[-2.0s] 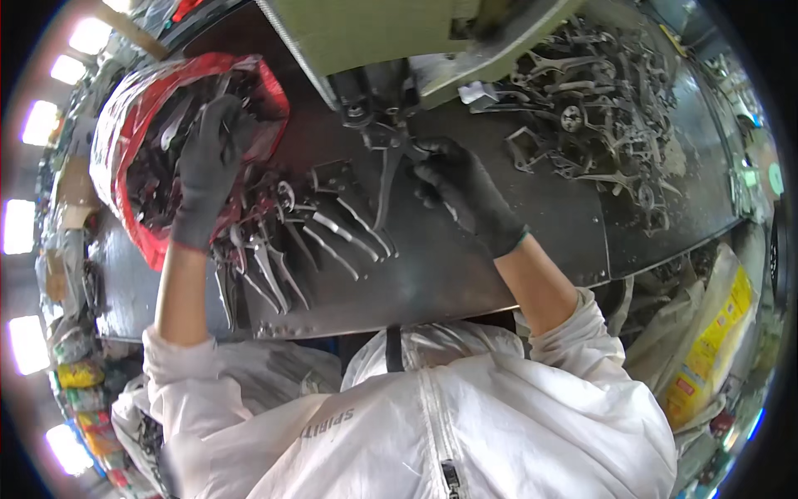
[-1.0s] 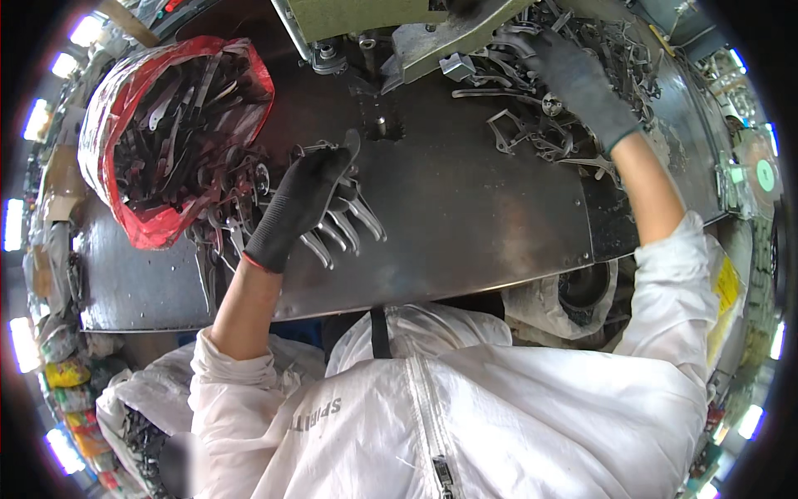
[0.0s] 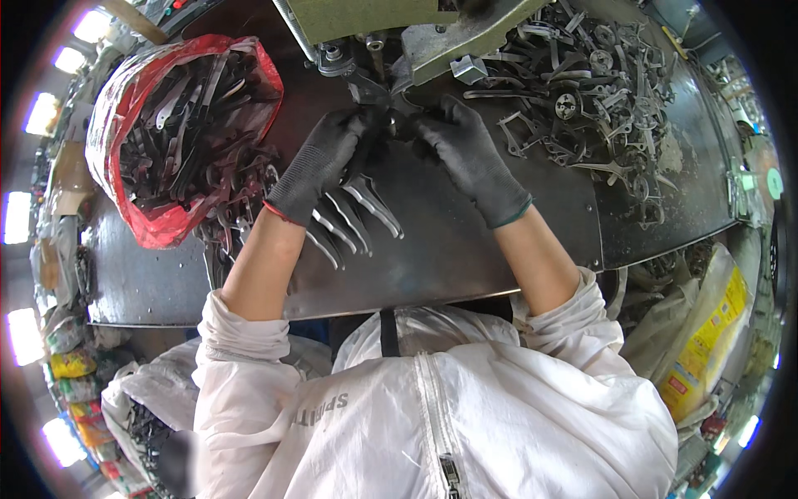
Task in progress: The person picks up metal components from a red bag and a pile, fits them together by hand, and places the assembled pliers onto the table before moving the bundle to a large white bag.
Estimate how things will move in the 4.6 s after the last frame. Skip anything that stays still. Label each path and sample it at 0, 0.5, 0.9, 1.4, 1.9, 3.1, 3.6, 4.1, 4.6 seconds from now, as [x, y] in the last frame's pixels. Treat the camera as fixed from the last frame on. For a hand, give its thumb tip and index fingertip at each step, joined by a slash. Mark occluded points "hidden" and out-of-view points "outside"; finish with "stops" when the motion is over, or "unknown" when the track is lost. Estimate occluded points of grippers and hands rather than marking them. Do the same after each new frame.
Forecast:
metal plier handle: [365, 140] [370, 149] [357, 142] [372, 162] [399, 162] [387, 202] stops
metal plier body with jaw: [409, 110] [404, 117] [395, 108] [395, 118] [403, 121] hidden hidden hidden hidden
metal plier handle: hidden hidden hidden [236, 148] [320, 132] [373, 129] [376, 140] [369, 151] [379, 160]
metal plier body with jaw: hidden hidden hidden hidden hidden [426, 96] [398, 111] [396, 118] [397, 121]
left hand: [371, 111]/[383, 119] [302, 98]/[299, 99] [219, 146]/[221, 137] [222, 126]/[234, 117] [325, 155]/[330, 158] [365, 126]/[376, 128] [368, 140]/[368, 131] [192, 155]/[189, 156] [193, 169]/[190, 166]
right hand: [418, 121]/[412, 109] [412, 131]/[409, 122] [403, 129]/[404, 111] [404, 131]/[402, 118] [413, 140]/[412, 131] [441, 104]/[433, 99] [405, 121]/[399, 113] [401, 120]/[397, 122] [405, 130]/[403, 123]

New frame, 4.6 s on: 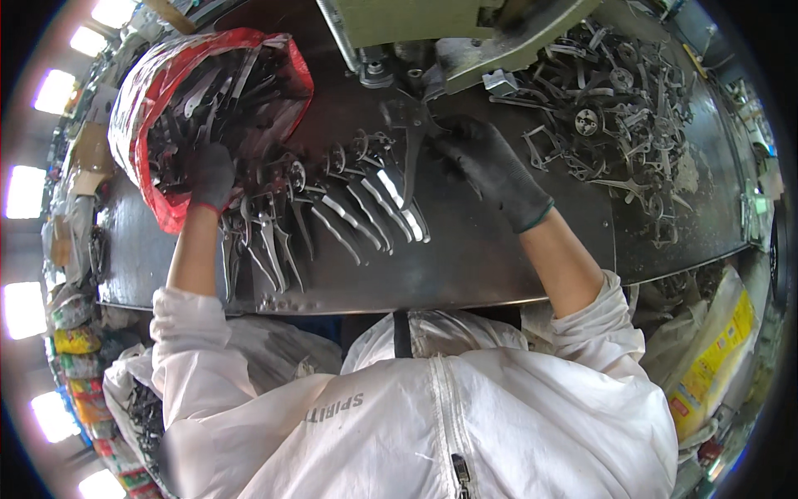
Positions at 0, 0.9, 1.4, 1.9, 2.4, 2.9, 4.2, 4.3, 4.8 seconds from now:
metal plier handle: [411, 165] hidden hidden hidden hidden [352, 186] hidden hidden hidden
metal plier body with jaw: [431, 128] hidden hidden hidden hidden [367, 152] hidden hidden hidden
metal plier handle: hidden [457, 150] [404, 157] [392, 126] [408, 145] [405, 149] [397, 251] stops
metal plier body with jaw: hidden hidden hidden [481, 117] [437, 124] [430, 114] [400, 218] stops
metal plier handle: hidden hidden hidden hidden hidden hidden [232, 117] [264, 116] [434, 147]
left hand: [222, 158]/[220, 154] [445, 186]/[453, 166] [405, 175]/[394, 171] [400, 123]/[401, 142] [410, 140]/[403, 132] [202, 136]/[194, 139] [237, 144]/[257, 126] [265, 134]/[289, 121] [423, 151]/[428, 151]
right hand: [438, 138]/[436, 131] [460, 155]/[458, 149] [617, 172]/[627, 171] [487, 129]/[484, 117] [440, 139]/[436, 126] [441, 129]/[435, 121] [686, 174]/[696, 164] [680, 180]/[694, 166] [564, 106]/[568, 82]

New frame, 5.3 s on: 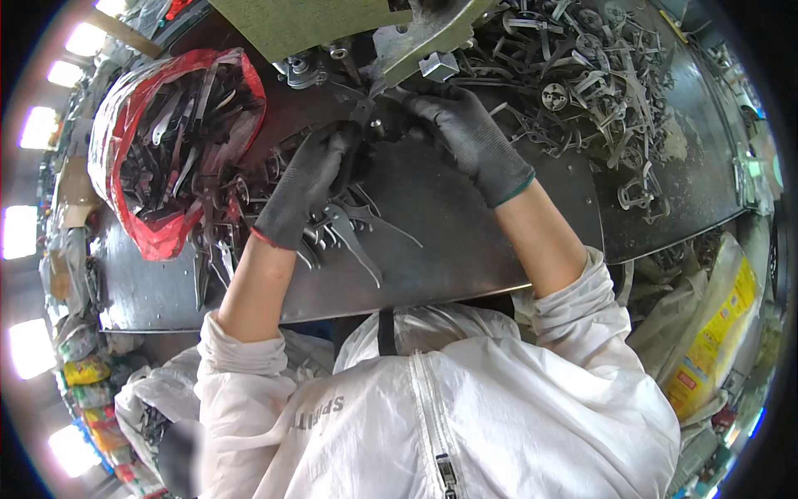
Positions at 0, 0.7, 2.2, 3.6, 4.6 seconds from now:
metal plier handle: [357, 137] [366, 155] [296, 196] stops
metal plier body with jaw: [399, 100] [397, 114] [321, 168] stops
metal plier handle: hidden hidden hidden [343, 137] [344, 168]
metal plier body with jaw: hidden hidden hidden [385, 105] [365, 120]
left hand: [353, 125]/[365, 135] [257, 122]/[260, 116] [172, 186]/[169, 177] [348, 129]/[361, 131] [185, 158]/[183, 160]
right hand: [410, 104]/[402, 96] [403, 130]/[394, 119] [439, 109]/[439, 80] [395, 125]/[391, 107] [383, 135]/[373, 118]

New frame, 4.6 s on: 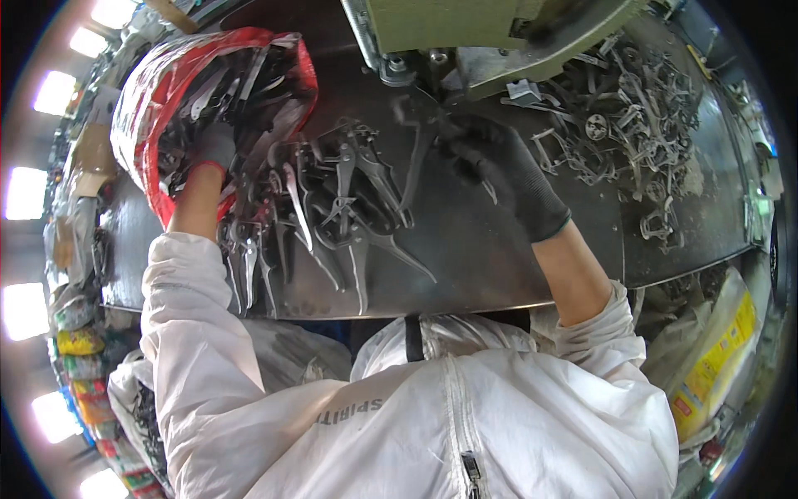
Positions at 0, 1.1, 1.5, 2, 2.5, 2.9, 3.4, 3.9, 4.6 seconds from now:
metal plier handle: [415, 168] [450, 174] hidden hidden hidden hidden hidden hidden hidden
metal plier body with jaw: [444, 126] [461, 133] hidden hidden hidden hidden hidden hidden hidden
metal plier handle: hidden hidden [419, 156] [385, 150] [408, 143] [416, 142] [423, 150] [419, 155] hidden
metal plier body with jaw: hidden hidden hidden hidden [609, 74] [453, 119] [448, 127] [455, 123] [458, 134]
left hand: [230, 129]/[227, 131] [301, 124]/[296, 103] [411, 164]/[407, 153] [388, 145]/[394, 153] [412, 140]/[413, 159] [424, 132]/[428, 132] [419, 147]/[416, 141] [229, 131]/[230, 130] [405, 185]/[405, 159]
right hand: [461, 144]/[450, 126] [467, 156]/[458, 151] [528, 108]/[525, 96] [653, 122]/[647, 124] [605, 108]/[606, 91] [469, 129]/[461, 119] [459, 145]/[455, 130] [461, 139]/[456, 126] [463, 148]/[461, 142]

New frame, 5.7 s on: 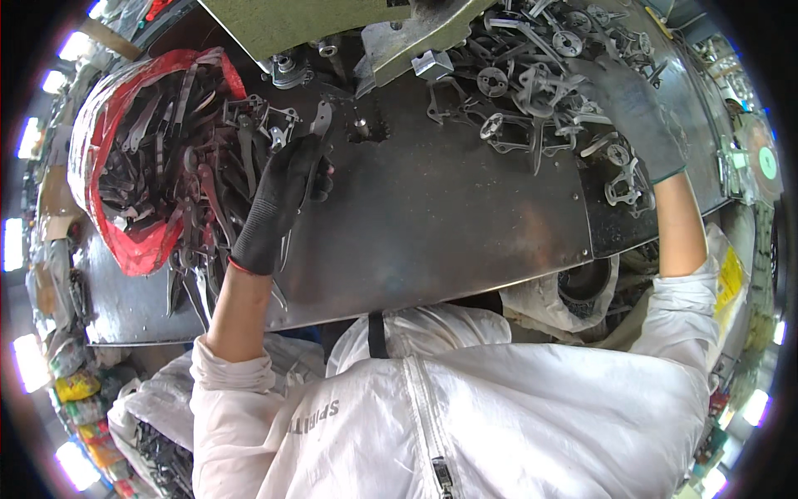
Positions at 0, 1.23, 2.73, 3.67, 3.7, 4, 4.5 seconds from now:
metal plier handle: [314, 143] [340, 141] [311, 241] stops
metal plier body with jaw: hidden [373, 122] hidden [318, 211] stops
metal plier handle: hidden hidden [324, 172] [333, 135] stops
metal plier body with jaw: hidden hidden hidden [496, 73] [481, 78] [389, 100] [372, 105]
left hand: [317, 135]/[330, 156] [323, 151]/[327, 144] [334, 187]/[331, 164] [326, 137]/[338, 146] [325, 134]/[338, 140] [331, 134]/[336, 128] [342, 125]/[343, 114]
right hand: [596, 89]/[590, 72] [381, 137]/[373, 122] [538, 119]/[533, 102] [510, 87]/[502, 74] [490, 92]/[482, 77] [406, 116]/[399, 118] [387, 122]/[383, 95]

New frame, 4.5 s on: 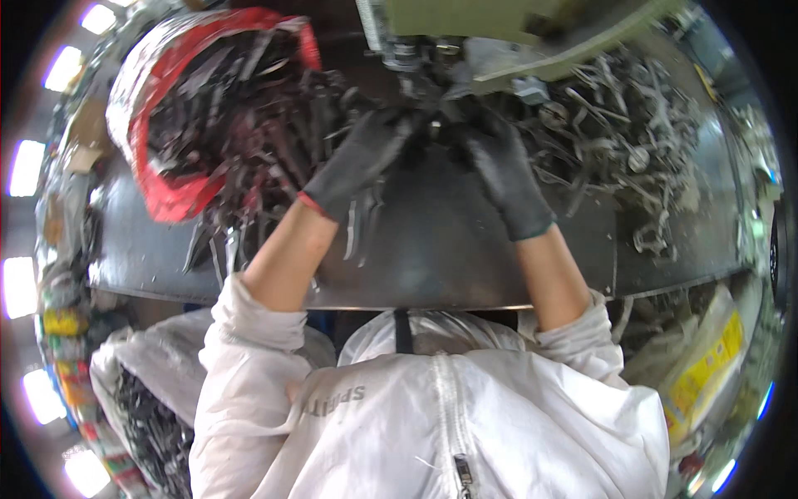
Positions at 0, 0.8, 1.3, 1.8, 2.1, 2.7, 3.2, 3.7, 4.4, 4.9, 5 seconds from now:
metal plier handle: [407, 132] [410, 148] [420, 167] hidden hidden hidden hidden hidden hidden hidden hidden
metal plier body with jaw: [451, 110] [448, 123] [448, 134] hidden hidden hidden hidden hidden hidden hidden hidden
metal plier handle: hidden hidden [206, 104] [424, 160] [390, 155] [400, 138] [402, 130] [405, 131] [406, 133] [411, 148] [402, 152]
left hand: [420, 122]/[418, 112] [181, 142]/[181, 116] [189, 120]/[207, 103] [417, 176]/[428, 176] [387, 148]/[404, 149] [410, 121]/[414, 119] [425, 121]/[424, 116] [427, 124]/[439, 129] [413, 118]/[425, 109] [423, 130]/[434, 138] [412, 132]/[414, 132]
right hand: [464, 129]/[461, 103] [453, 138]/[447, 127] [455, 151]/[449, 146] [456, 113]/[455, 101] [462, 93]/[458, 91] [461, 127]/[452, 115] [447, 133]/[442, 121] [447, 140]/[446, 123] [454, 126]/[449, 118] [449, 136]/[450, 121] [444, 138]/[444, 125]

